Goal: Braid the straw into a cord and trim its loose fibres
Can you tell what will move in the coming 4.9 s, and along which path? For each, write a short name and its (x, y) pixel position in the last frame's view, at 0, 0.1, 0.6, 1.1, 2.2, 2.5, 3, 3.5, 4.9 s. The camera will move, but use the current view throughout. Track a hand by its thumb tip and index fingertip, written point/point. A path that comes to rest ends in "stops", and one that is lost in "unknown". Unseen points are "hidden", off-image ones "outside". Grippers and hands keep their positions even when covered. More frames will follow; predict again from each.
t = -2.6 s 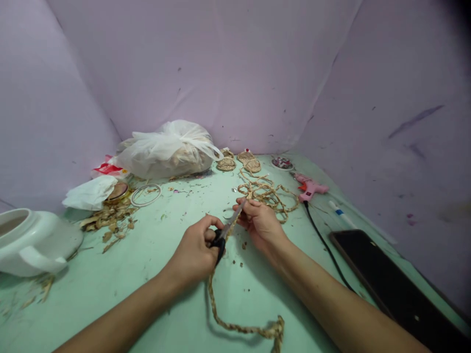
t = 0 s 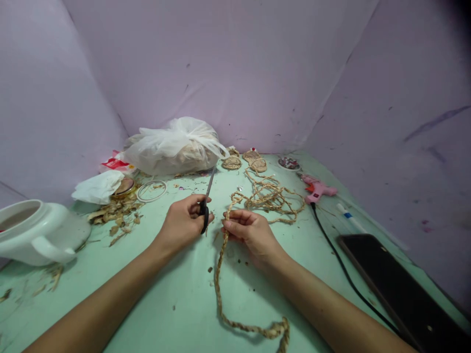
black-handled scissors: (206, 201) (207, 201) (215, 211) (192, 209) (220, 217) (226, 220) (228, 210) (209, 201) (232, 228)
braided straw cord: (227, 218) (225, 220) (214, 235) (244, 192) (228, 232) (234, 242) (228, 255) (229, 240) (250, 233)
left hand: (214, 216)/(211, 203) (217, 216)/(212, 203) (216, 230)/(219, 215) (181, 227)/(196, 225) (232, 232)/(222, 214) (239, 236)/(226, 216) (228, 224)/(225, 207) (225, 217)/(214, 201) (215, 251)/(224, 218)
right hand: (223, 223)/(228, 218) (219, 228)/(226, 223) (207, 242)/(216, 239) (260, 172)/(255, 174) (226, 241)/(227, 242) (234, 245)/(236, 246) (236, 270)/(238, 271) (228, 264)/(223, 256) (249, 240)/(243, 242)

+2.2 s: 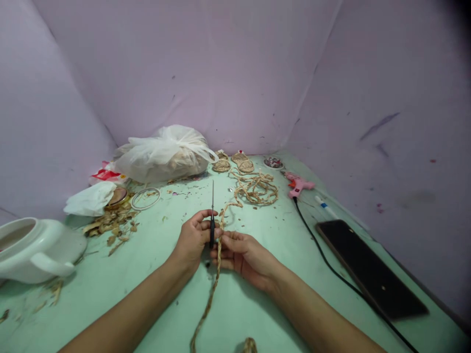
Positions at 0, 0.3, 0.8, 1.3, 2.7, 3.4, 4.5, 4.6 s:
black-handled scissors: (213, 218) (218, 219) (219, 211) (202, 204) (224, 226) stops
braided straw cord: (221, 230) (227, 238) (223, 250) (222, 237) (240, 228) (238, 227) (239, 221) (239, 220)
left hand: (224, 229)/(215, 214) (230, 233)/(219, 216) (221, 223)/(217, 208) (217, 217)/(207, 203) (210, 249)/(217, 218) (214, 246)/(220, 218) stops
right hand: (219, 237)/(221, 239) (226, 241)/(229, 241) (230, 263)/(232, 263) (222, 256)/(217, 251) (239, 235)/(234, 237) (238, 234)/(237, 243) (238, 224)/(234, 222) (240, 225)/(236, 223)

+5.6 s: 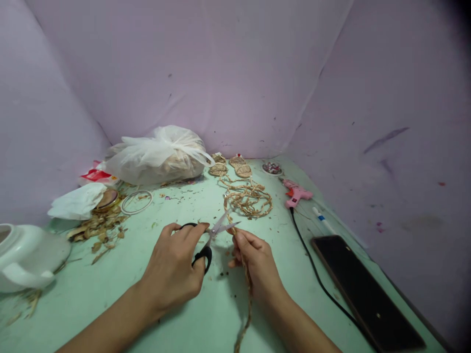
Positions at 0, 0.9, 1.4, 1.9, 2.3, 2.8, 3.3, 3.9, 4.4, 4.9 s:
black-handled scissors: (210, 235) (212, 241) (213, 246) (198, 219) (197, 218) (209, 232) (209, 237) (208, 238) (208, 240) (207, 243)
braided straw cord: (234, 229) (228, 234) (230, 233) (229, 234) (230, 235) (231, 233) (228, 240) stops
left hand: (198, 253)/(209, 229) (191, 261)/(208, 232) (193, 265)/(212, 246) (192, 241)/(199, 222) (191, 240)/(199, 222) (193, 250)/(207, 227) (192, 255)/(208, 229) (189, 259)/(204, 225) (191, 261)/(203, 226) (185, 269)/(205, 240)
right hand: (234, 233)/(228, 236) (227, 242)/(222, 247) (229, 241)/(224, 237) (229, 239)/(226, 237) (228, 239)/(233, 238) (230, 239)/(227, 231) (229, 246)/(221, 234) (224, 248)/(219, 240) stops

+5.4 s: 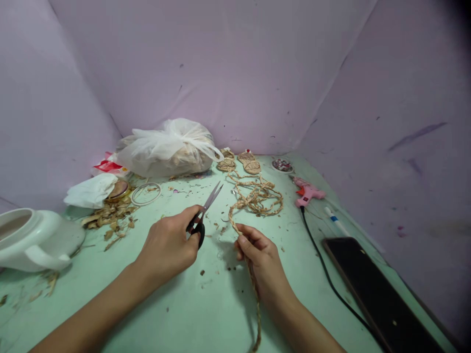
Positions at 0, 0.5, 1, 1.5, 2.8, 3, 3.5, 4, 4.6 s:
black-handled scissors: (203, 211) (221, 232) (218, 232) (223, 231) (210, 225) (214, 228) (229, 253) (225, 234) (220, 227)
braided straw cord: (238, 232) (242, 230) (236, 230) (237, 232) (218, 252) (221, 241) (243, 248) (229, 249) (241, 233)
left hand: (193, 233)/(202, 222) (199, 247)/(220, 222) (200, 248)/(218, 217) (209, 248)/(220, 217) (220, 243)/(217, 223) (226, 253)/(221, 230) (234, 276)/(228, 250) (236, 253)/(221, 234) (212, 247)/(217, 228)
right hand: (238, 235)/(235, 228) (239, 234)/(232, 227) (237, 239)/(227, 226) (235, 236)/(229, 242) (216, 257)/(211, 260) (236, 233)/(228, 238) (242, 235)/(239, 240) (228, 244)/(229, 244) (239, 237)/(240, 233)

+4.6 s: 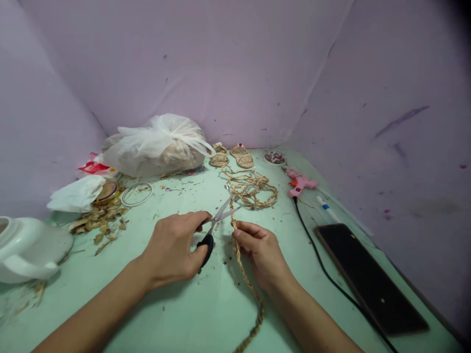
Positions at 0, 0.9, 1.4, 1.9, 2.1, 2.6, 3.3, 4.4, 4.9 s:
black-handled scissors: (213, 223) (210, 224) (204, 217) (219, 231) (219, 230) (218, 231) (206, 214) (224, 237) (215, 225)
braided straw cord: (234, 227) (235, 226) (232, 231) (235, 233) (234, 235) (233, 230) (233, 227) (228, 241) (237, 225)
left hand: (205, 243)/(210, 223) (201, 240)/(214, 230) (197, 233)/(207, 220) (205, 247)/(217, 225) (206, 247)/(218, 223) (203, 247)/(217, 225) (201, 233)/(209, 227) (227, 257)/(223, 241) (203, 243)/(213, 222)
right hand: (232, 231)/(234, 227) (232, 231)/(234, 226) (231, 236)/(235, 230) (233, 233)/(231, 228) (231, 235)/(228, 227) (232, 234)/(230, 230) (232, 233)/(230, 228) (221, 240)/(224, 236) (234, 230)/(235, 217)

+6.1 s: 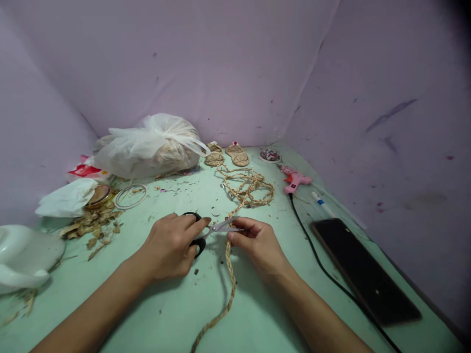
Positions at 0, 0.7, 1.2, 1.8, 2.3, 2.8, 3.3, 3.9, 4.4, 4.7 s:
black-handled scissors: (211, 229) (207, 232) (209, 231) (200, 215) (209, 223) (211, 231) (204, 219) (212, 229) (209, 234) (212, 234)
left hand: (191, 243)/(208, 222) (187, 241)/(207, 229) (190, 241)/(208, 222) (190, 233)/(205, 218) (195, 240)/(209, 220) (195, 245)/(212, 222) (196, 235)/(207, 219) (193, 248)/(210, 224) (191, 250)/(212, 242) (192, 252)/(211, 235)
right hand: (225, 236)/(225, 223) (227, 235)/(229, 222) (224, 242)/(221, 230) (227, 232)/(226, 224) (228, 229)/(231, 222) (229, 240)/(222, 226) (226, 239)/(218, 231) (223, 238)/(221, 233) (223, 238)/(218, 232) (222, 241)/(216, 237)

